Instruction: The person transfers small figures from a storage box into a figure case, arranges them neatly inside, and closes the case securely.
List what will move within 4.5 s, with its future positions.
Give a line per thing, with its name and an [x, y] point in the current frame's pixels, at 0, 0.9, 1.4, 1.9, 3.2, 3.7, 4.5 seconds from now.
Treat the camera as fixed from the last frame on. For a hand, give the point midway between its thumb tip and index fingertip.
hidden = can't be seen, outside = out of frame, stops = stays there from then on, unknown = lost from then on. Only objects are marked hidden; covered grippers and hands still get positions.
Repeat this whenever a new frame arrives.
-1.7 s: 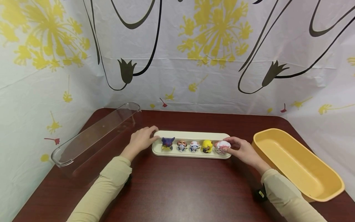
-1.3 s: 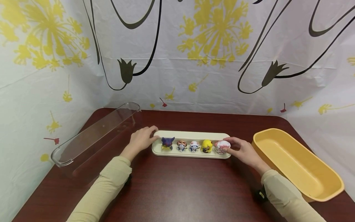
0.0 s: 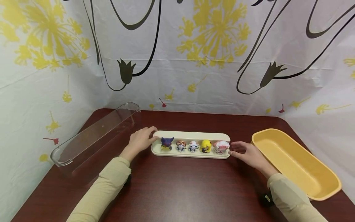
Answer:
left hand: [161, 135] [157, 135] [147, 132] [121, 133] [105, 139] [105, 139] [103, 134]

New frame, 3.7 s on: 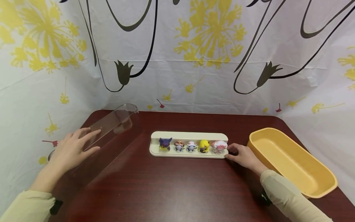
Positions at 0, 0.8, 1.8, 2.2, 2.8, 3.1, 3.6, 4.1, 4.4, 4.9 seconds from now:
clear plastic case cover: [98, 142] [101, 138] [135, 110] [156, 106] [179, 107] [187, 110] [194, 117] [196, 121] [197, 123] [196, 125]
left hand: [103, 140] [101, 135] [123, 106] [145, 102] [170, 102] [178, 105] [186, 111] [188, 115] [190, 117] [190, 119]

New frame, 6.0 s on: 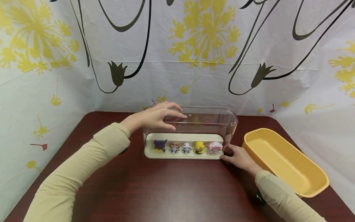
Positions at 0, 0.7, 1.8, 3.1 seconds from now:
left hand: [185, 124] [185, 127] [184, 132] unknown

